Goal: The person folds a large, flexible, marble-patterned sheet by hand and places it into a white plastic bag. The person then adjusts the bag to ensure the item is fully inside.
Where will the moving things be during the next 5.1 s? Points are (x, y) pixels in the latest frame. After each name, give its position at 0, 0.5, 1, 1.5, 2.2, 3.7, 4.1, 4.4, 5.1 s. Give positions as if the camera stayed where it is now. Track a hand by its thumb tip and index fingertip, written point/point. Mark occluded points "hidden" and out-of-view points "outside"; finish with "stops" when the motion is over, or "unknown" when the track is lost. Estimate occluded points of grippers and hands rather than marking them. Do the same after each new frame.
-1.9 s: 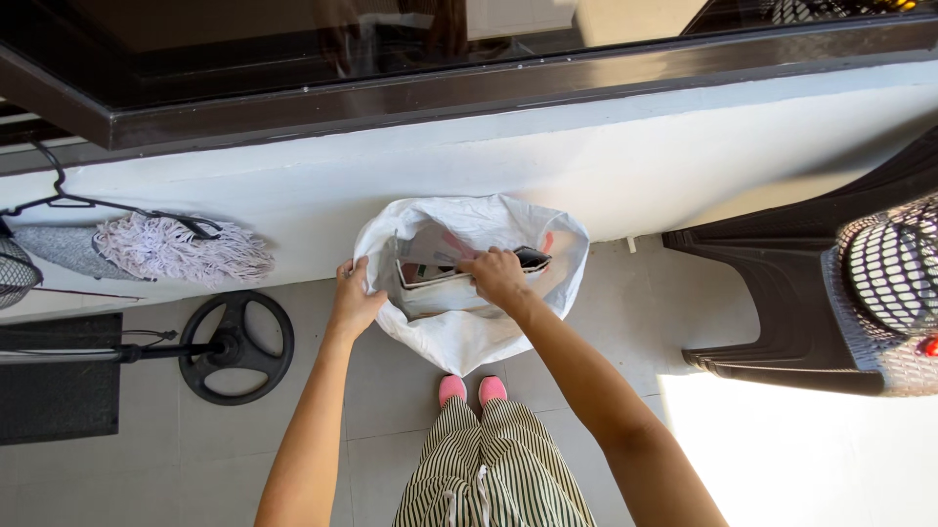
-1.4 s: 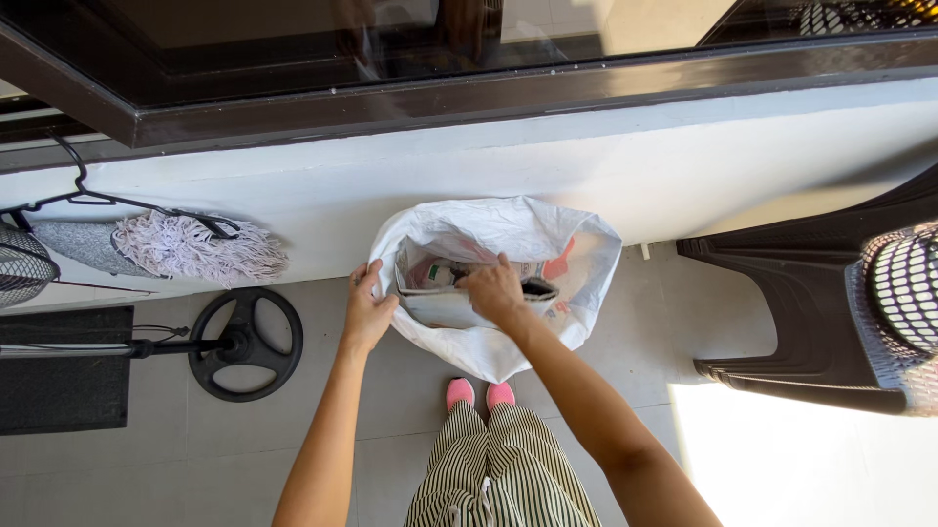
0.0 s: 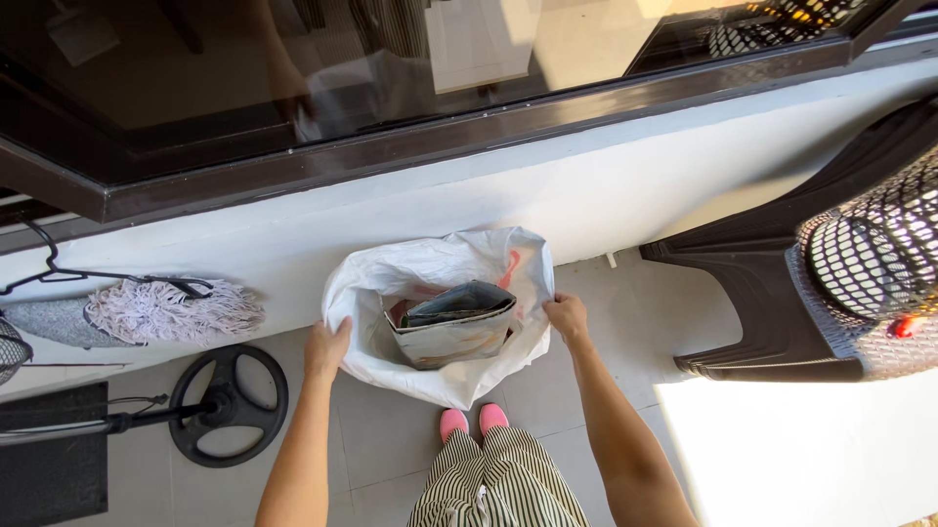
white plastic sack: (440, 315) (451, 298) (473, 315) (485, 300) (499, 306) (491, 314) (483, 321) (468, 331) (387, 392)
folded marble-patterned sheet: (456, 319) (500, 296) (491, 317) (524, 308) (530, 312) (537, 310) (521, 312) (493, 320) (402, 357)
left hand: (350, 318)/(328, 323) (329, 331)/(330, 334) (393, 307)/(371, 329) (349, 287)/(343, 284) (403, 292)/(384, 278) (410, 303)/(390, 275) (399, 323)/(388, 308) (393, 341)/(386, 338) (288, 492)/(284, 490)
right hand: (540, 297)/(543, 295) (579, 262)/(580, 261) (546, 311)/(564, 302) (608, 295)/(615, 283) (580, 323)/(607, 307) (574, 307)/(599, 289) (566, 305)/(580, 284) (544, 293)/(540, 269) (443, 268)/(433, 254)

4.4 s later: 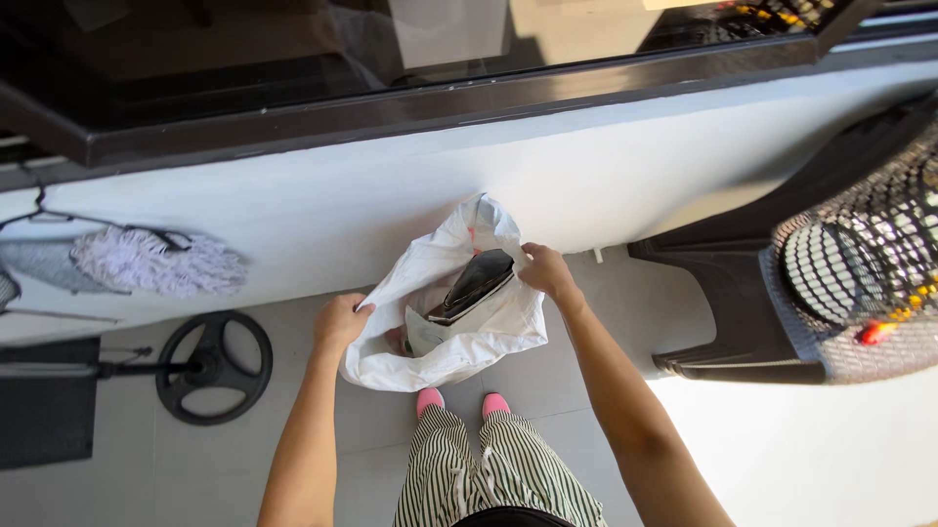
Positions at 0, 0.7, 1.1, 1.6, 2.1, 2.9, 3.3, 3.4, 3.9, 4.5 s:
white plastic sack: (447, 303) (354, 361) (315, 388) (355, 334) (356, 289) (357, 283) (363, 286) (368, 283) (385, 288) (384, 288)
folded marble-patterned sheet: (472, 294) (370, 328) (305, 365) (328, 324) (326, 281) (333, 287) (344, 287) (339, 286) (351, 305) (348, 306)
left hand: (373, 306)/(367, 304) (258, 438)/(255, 436) (276, 470)/(278, 470) (428, 361)/(428, 352) (429, 281)/(426, 288) (349, 349)/(345, 346) (328, 374)/(312, 357) (326, 368)/(307, 349) (362, 351)/(352, 345) (336, 339)/(305, 356)
right hand: (524, 271)/(522, 248) (424, 235)/(415, 221) (331, 235)/(319, 227) (277, 231)/(263, 229) (363, 279)/(369, 273) (432, 282)/(424, 260) (450, 233)/(441, 226) (448, 220)/(440, 214) (454, 232)/(445, 213) (393, 253)/(379, 233)

